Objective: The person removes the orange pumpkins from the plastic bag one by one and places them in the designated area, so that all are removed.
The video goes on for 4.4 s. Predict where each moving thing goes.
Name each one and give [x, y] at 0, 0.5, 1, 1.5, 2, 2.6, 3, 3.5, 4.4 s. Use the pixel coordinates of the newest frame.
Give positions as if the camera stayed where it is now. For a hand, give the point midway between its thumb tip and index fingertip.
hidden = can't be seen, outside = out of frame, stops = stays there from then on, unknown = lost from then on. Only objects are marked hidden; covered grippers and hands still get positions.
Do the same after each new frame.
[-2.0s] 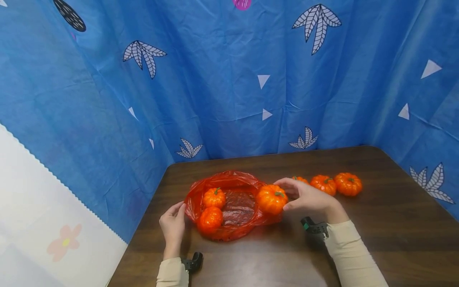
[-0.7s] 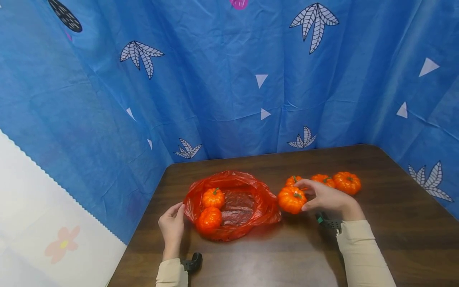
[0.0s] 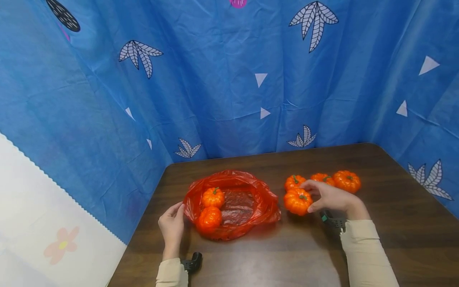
small orange pumpkin: [298, 202] [303, 202] [304, 204] [305, 205] [305, 207] stops
right hand: [305, 201] [309, 201] [311, 204] [311, 206] [311, 207] [311, 208] [311, 206] [311, 200] [301, 193]

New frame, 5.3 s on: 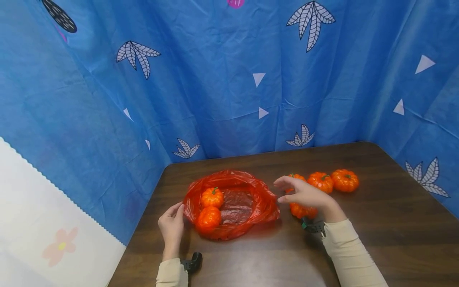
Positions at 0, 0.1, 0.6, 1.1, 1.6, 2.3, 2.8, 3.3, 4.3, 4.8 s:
right hand: [277, 194] [275, 194] [266, 198] [259, 201] [256, 202] [247, 205] [239, 205] [233, 206] [220, 209] [217, 208]

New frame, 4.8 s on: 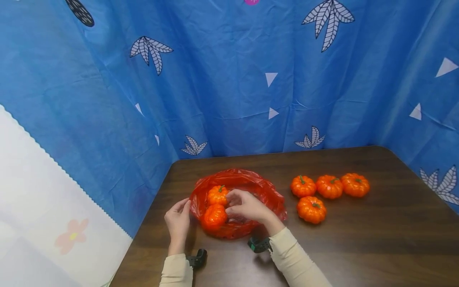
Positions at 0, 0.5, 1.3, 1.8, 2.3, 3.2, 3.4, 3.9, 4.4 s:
right hand: [224, 207] [221, 210] [220, 213] stops

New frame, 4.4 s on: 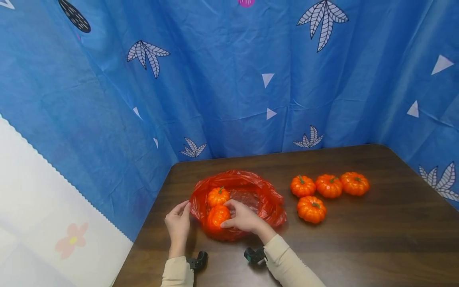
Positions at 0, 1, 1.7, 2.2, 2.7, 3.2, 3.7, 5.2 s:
small orange pumpkin: [219, 218] [222, 215] [225, 210] [228, 206] [228, 204] [231, 200] [232, 198] [238, 194]
right hand: [221, 217] [224, 214] [227, 208] [229, 205] [230, 203] [233, 198] [234, 196] [240, 190]

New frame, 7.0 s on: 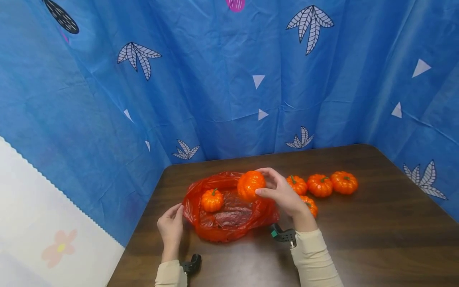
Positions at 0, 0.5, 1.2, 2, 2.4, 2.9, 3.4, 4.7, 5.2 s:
small orange pumpkin: [252, 186] [257, 185] [264, 184] [267, 185] [270, 185] [274, 183] [278, 183] [286, 180] [288, 179]
right hand: [255, 182] [260, 180] [266, 179] [266, 179] [269, 179] [274, 177] [278, 178] [287, 173] [289, 171]

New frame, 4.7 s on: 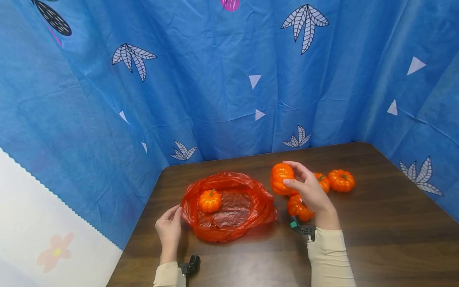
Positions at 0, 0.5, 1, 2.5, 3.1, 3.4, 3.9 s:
small orange pumpkin: [283, 179] [285, 179] [291, 180] [314, 188] [320, 189] [321, 192] [324, 195]
right hand: [284, 172] [286, 170] [291, 171] [315, 184] [320, 186] [322, 187] [326, 191]

